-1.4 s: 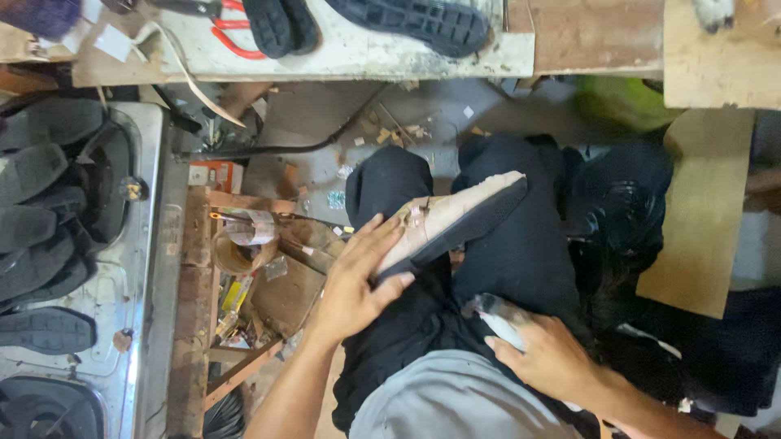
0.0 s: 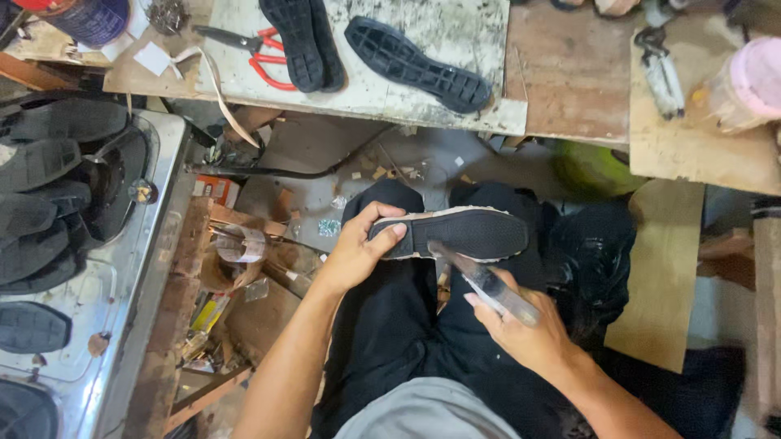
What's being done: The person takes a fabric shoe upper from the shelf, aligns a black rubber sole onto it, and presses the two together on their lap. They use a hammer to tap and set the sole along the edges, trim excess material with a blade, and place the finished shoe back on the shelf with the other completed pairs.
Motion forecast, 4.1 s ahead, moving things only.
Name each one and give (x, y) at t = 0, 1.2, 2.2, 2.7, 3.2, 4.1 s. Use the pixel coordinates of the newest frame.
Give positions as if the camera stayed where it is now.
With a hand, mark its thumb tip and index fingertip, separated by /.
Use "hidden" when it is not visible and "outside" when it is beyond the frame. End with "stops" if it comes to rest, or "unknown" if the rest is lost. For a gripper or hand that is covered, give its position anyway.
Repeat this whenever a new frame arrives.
beige buckled shoe with black sole: (451, 234) (467, 241) (464, 246) (461, 252) (466, 256) (461, 250)
hammer with white-wrapped handle: (491, 290) (567, 329) (525, 318) (525, 292) (683, 383) (651, 419)
left hand: (401, 229)/(402, 218) (442, 263)/(430, 228) (442, 272)/(437, 227) (429, 258)/(435, 226) (435, 271)/(443, 226) (433, 280)/(436, 234)
right hand: (471, 305)/(481, 275) (526, 328)/(529, 311) (504, 334)/(517, 312) (519, 328)/(531, 316) (625, 366)/(612, 351) (580, 402)/(582, 374)

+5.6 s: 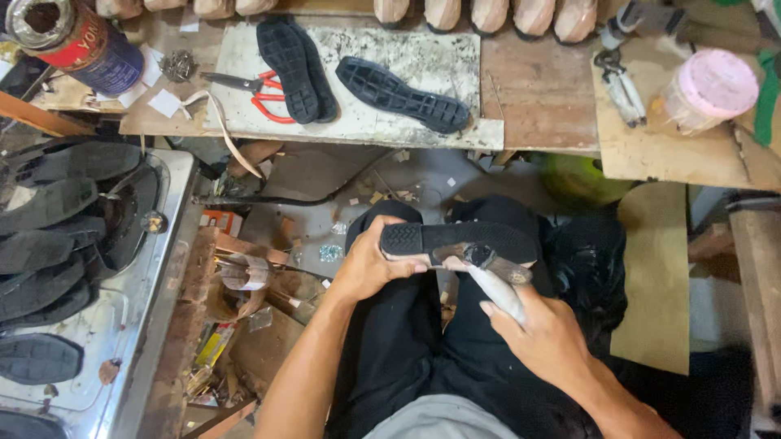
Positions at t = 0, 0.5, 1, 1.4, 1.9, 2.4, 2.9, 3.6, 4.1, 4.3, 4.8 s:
beige buckled shoe with black sole: (456, 244) (462, 249) (461, 249) (465, 245) (466, 252) (414, 311) (399, 250) outside outside outside outside
hammer with white-wrapped handle: (495, 288) (606, 374) (552, 306) (574, 306) (573, 156) (551, 134) (556, 142) stops
beige shoe upper on a last with black band: (256, 6) (256, 6) (256, 6) (256, 6) (256, 6) (256, 6) (256, 6) (256, 6) (256, 6) (256, 6) outside
left hand: (422, 266)/(406, 224) (446, 282)/(463, 218) (441, 281)/(462, 218) (442, 280)/(463, 216) (430, 301)/(437, 233) (393, 322)/(428, 303) (393, 279)/(400, 253) outside outside outside (286, 0)/outside
right hand: (495, 317)/(505, 292) (548, 332)/(553, 334) (542, 332)/(554, 314) (552, 322)/(558, 317) (571, 189)/(585, 148) (539, 184)/(553, 151) (483, 270)/(486, 255) (503, 262)/(507, 252) (502, 269)/(504, 264) (500, 271)/(502, 265) (505, 285)/(507, 280)

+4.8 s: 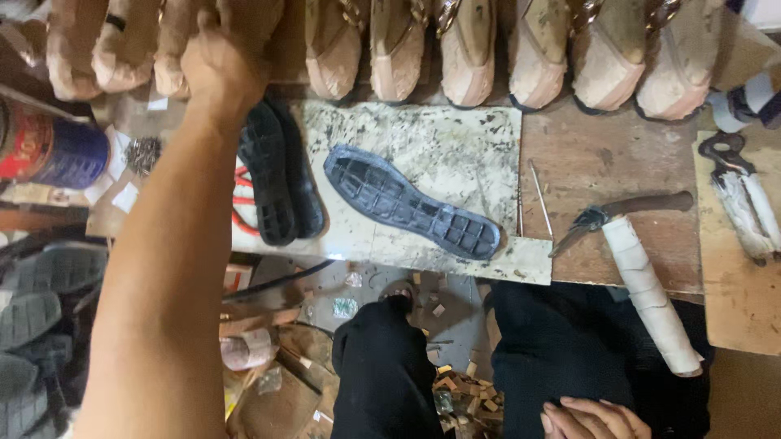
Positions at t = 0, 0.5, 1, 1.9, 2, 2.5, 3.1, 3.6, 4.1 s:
beige shoe upper on a last with black band: (248, 27) (178, 83) (477, 427) outside outside outside outside outside outside
left hand: (268, 61)/outside (181, 182)/(133, 122) outside outside outside outside outside outside outside
right hand: (550, 419)/(554, 410) (543, 395)/(546, 382) outside/(493, 383) outside outside outside outside outside outside

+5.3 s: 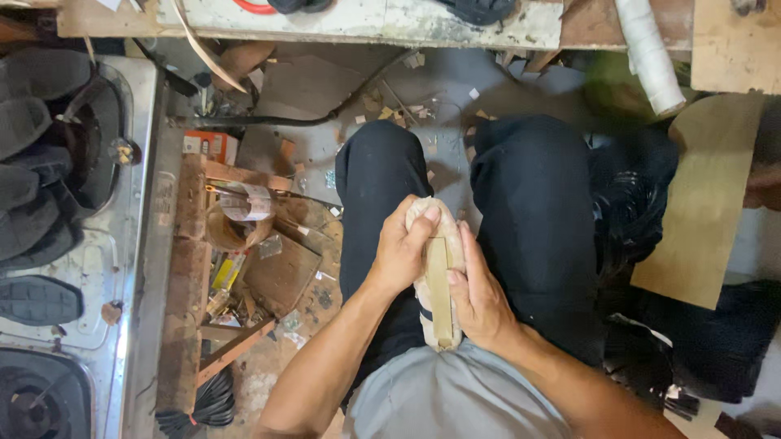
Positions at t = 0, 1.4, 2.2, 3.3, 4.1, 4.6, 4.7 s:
beige shoe upper on a last with black band: (438, 274) (417, 279) (423, 261) (455, 260) (456, 263) (460, 268) (462, 267)
black rubber sole: (476, 9) (476, 9) outside (557, 259) (483, 298) (491, 308) (492, 311)
left hand: (432, 214)/(436, 222) (404, 217)/(413, 220) (416, 203)/(425, 205) (412, 187)/(423, 184) (411, 261)/(454, 211) (460, 277)/(458, 224) (459, 279)/(455, 224)
right hand: (456, 270)/(470, 223) (395, 72)/(397, 31) outside (579, 260)/(569, 240) (502, 301)/(493, 285) (503, 310)/(494, 295) (502, 312)/(495, 299)

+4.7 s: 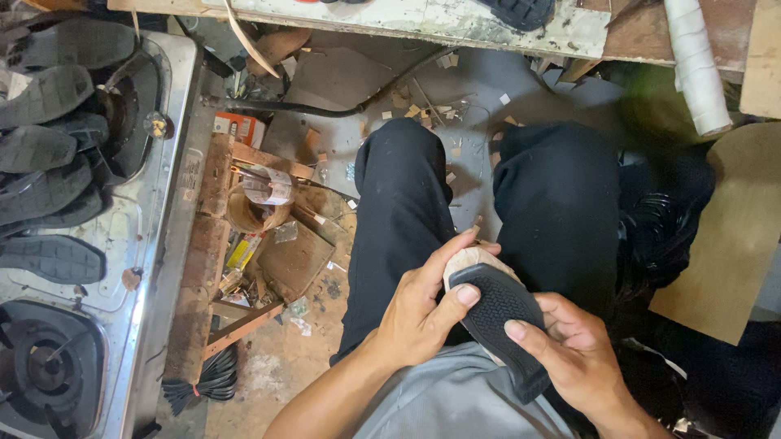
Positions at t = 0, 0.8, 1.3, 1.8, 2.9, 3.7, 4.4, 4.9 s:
beige shoe upper on a last with black band: (476, 278) (467, 307) (452, 314) (464, 326) (508, 282) (509, 223) (508, 224) (496, 256)
black rubber sole: (502, 324) (471, 342) (446, 339) (459, 353) (499, 323) (508, 282) (511, 268) (503, 307)
left hand: (472, 290)/(474, 232) (435, 308)/(445, 289) (406, 315)/(413, 297) (431, 334)/(426, 313) (446, 312)/(442, 275) (500, 268)/(491, 239) (506, 253)/(517, 189) (506, 278)/(503, 244)
right hand: (513, 327)/(506, 312) (474, 362)/(477, 343) (469, 366)/(474, 353) (482, 369)/(484, 358) (539, 329)/(571, 271) (519, 276)/(534, 251) (516, 265)/(528, 245) (496, 297)/(514, 280)

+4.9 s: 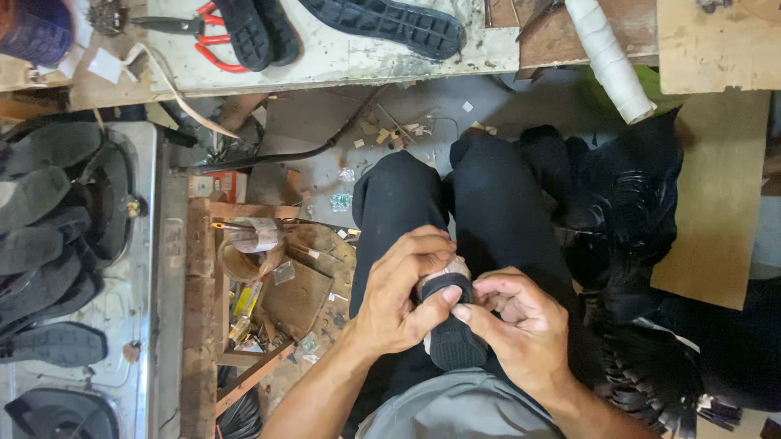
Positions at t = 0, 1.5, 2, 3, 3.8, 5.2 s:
beige shoe upper on a last with black band: (449, 271) (406, 337) (409, 334) (448, 346) (450, 364) (460, 298)
black rubber sole: (453, 322) (403, 371) (409, 367) (450, 368) (453, 386) (424, 303)
left hand: (457, 292)/(447, 260) (393, 381)/(385, 351) (397, 368)/(385, 349) (443, 379)/(463, 324) (432, 398)/(455, 340) (371, 263)/(377, 198)
right hand: (461, 309)/(475, 289) (427, 378)/(441, 364) (430, 373)/(448, 355) (456, 377)/(467, 362) (481, 376)/(485, 354) (482, 330)/(457, 277)

